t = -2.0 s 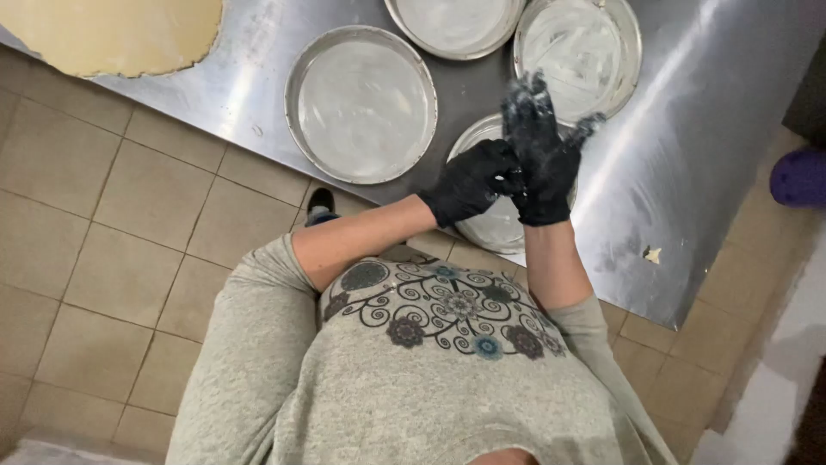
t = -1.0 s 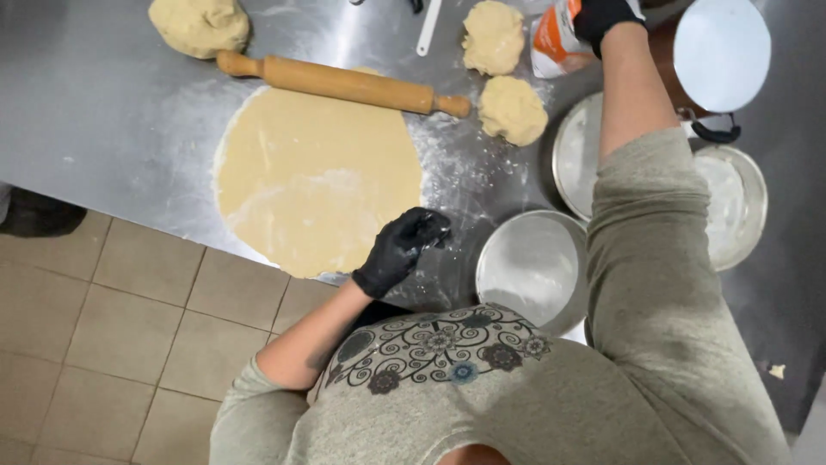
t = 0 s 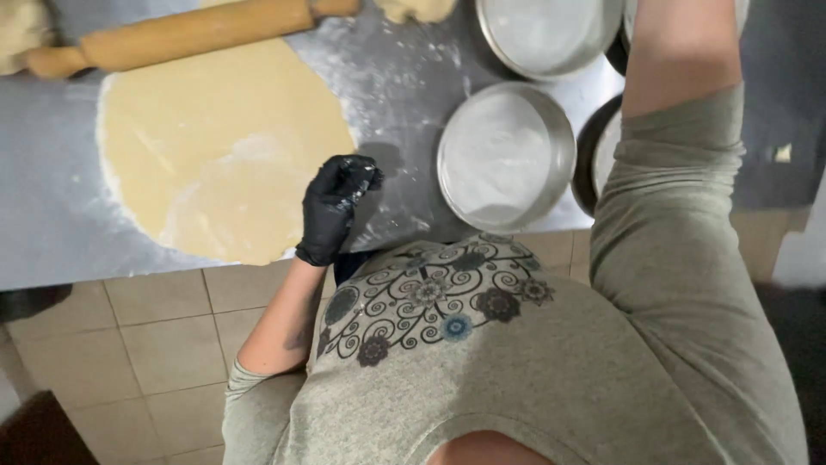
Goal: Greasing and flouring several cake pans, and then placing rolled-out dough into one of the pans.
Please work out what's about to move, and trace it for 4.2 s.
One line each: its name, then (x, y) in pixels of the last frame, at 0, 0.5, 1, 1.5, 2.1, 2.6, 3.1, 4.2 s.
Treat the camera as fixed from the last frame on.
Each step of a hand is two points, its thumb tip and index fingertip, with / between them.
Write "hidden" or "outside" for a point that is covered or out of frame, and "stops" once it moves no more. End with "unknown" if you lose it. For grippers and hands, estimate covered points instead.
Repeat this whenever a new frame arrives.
round metal cake pan: (506, 156) (506, 156) (506, 156) (506, 156) (506, 156) (454, 155) (423, 164) (402, 98)
left hand: (367, 179)/(368, 164) (369, 176)/(367, 164) (365, 179)/(363, 170) (373, 177)/(373, 168) (368, 170)/(369, 160) (372, 179)/(350, 162) (358, 170)/(344, 163) (338, 90)/(335, 79)

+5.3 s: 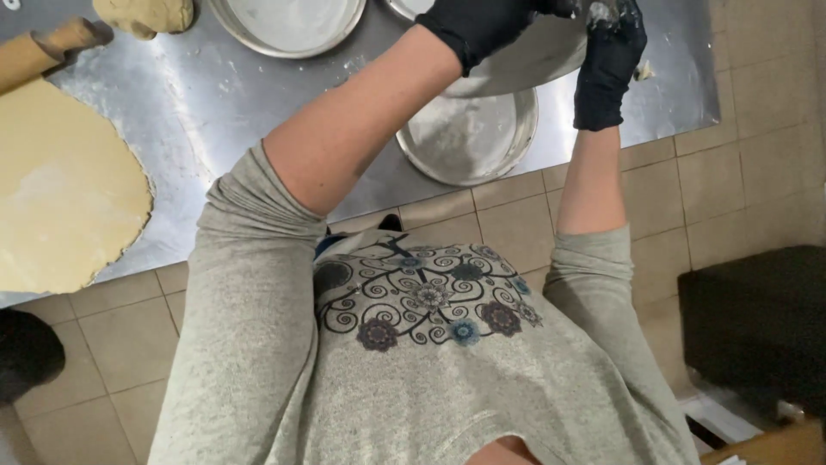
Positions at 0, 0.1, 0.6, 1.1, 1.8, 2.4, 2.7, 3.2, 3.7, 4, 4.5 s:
round metal cake pan: (516, 45) (528, 54) (535, 47) (521, 92) (539, 73) (530, 93) (548, 76) (540, 73) (535, 105) (526, 116) (372, 61)
left hand: (530, 5)/(526, 11) (553, 15)/(562, 12) (466, 43)/(462, 0) (526, 49)/(558, 22) (508, 54)/(522, 23) unknown
right hand: (600, 15)/outside (609, 31)/(624, 12) (595, 92)/(561, 61) (579, 75)/(595, 51) (623, 95)/(618, 71) (591, 81)/(607, 58) (591, 96)/(591, 74) (658, 98)/(659, 84) (713, 105)/(645, 91) (645, 63)/(581, 68) (586, 52)/(574, 47)

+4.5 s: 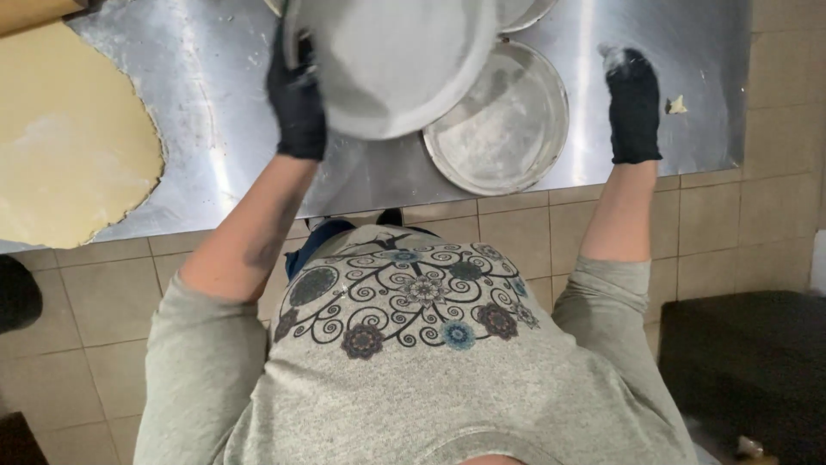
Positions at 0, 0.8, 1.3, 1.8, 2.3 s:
round metal cake pan: (391, 45) (311, 152) stops
round metal cake pan: (496, 119) (462, 90) (405, 74) (341, 57) (333, 61)
left hand: (315, 69)/(287, 25) (376, 118)/(337, 58) (329, 69)/(303, 46) (309, 87)/(290, 58) (304, 83)/(289, 58)
right hand: (622, 57)/(609, 49) (569, 89)/(569, 60) (548, 79)/(542, 53) (544, 65)/(531, 38) (559, 42)/(538, 7)

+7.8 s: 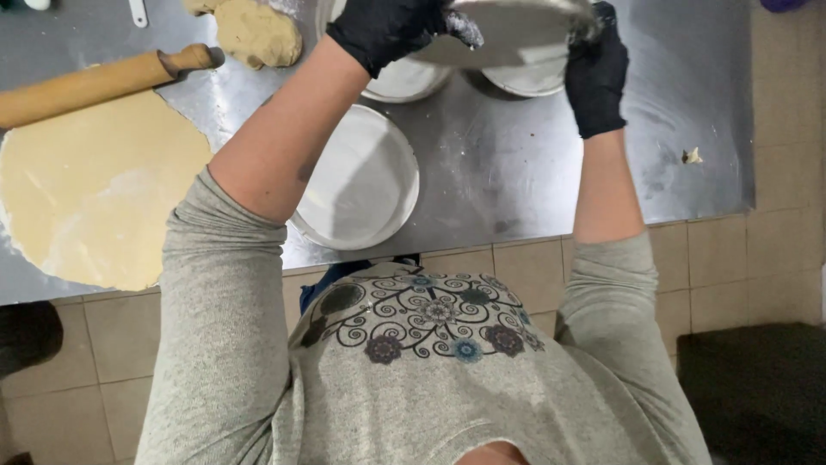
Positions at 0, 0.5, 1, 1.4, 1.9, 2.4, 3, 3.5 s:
round metal cake pan: (503, 28) (523, 180) (505, 180) stops
round metal cake pan: (398, 71) (374, 46) (360, 77) (337, 79) (416, 137) (394, 92) (428, 78) (468, 67)
left hand: (458, 9)/(460, 18) (334, 70)/(306, 73) (281, 67)/(264, 53) (278, 81)/(267, 65) (329, 104)/(321, 88) (325, 105)/(319, 90) (326, 67)/(317, 52) unknown
right hand: (582, 38)/(592, 6) (584, 178)/(577, 180) (570, 153)/(584, 142) (541, 98)/(531, 76) (521, 106)/(507, 90) (555, 94)/(544, 64) (600, 65)/(589, 30) (570, 42)/(581, 17)

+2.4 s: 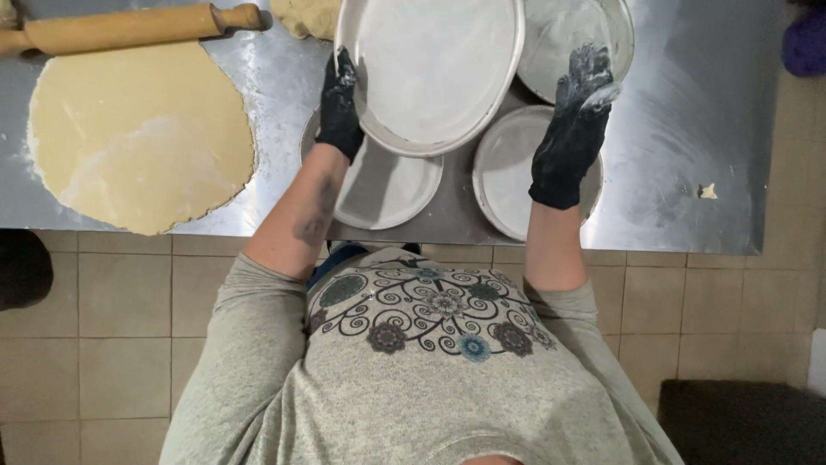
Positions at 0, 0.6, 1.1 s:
round metal cake pan: (430, 62) (470, 52) (516, 47)
left hand: (355, 65)/(352, 48) (364, 22)/(357, 4) unknown
right hand: (603, 93)/(598, 57) (661, 68)/(658, 27) (632, 38)/(651, 11)

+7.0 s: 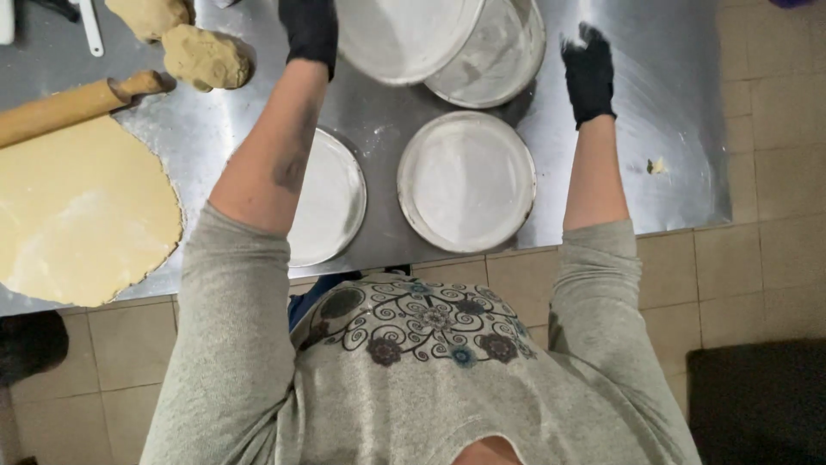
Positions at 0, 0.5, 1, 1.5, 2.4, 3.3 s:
round metal cake pan: (403, 23) (308, 62) outside stops
left hand: outside (294, 43)/(296, 42) (313, 184)/(308, 157) (212, 267)/(211, 243) outside (254, 245)/(260, 231)
right hand: (570, 45)/(584, 26) (498, 18)/outside outside outside outside outside

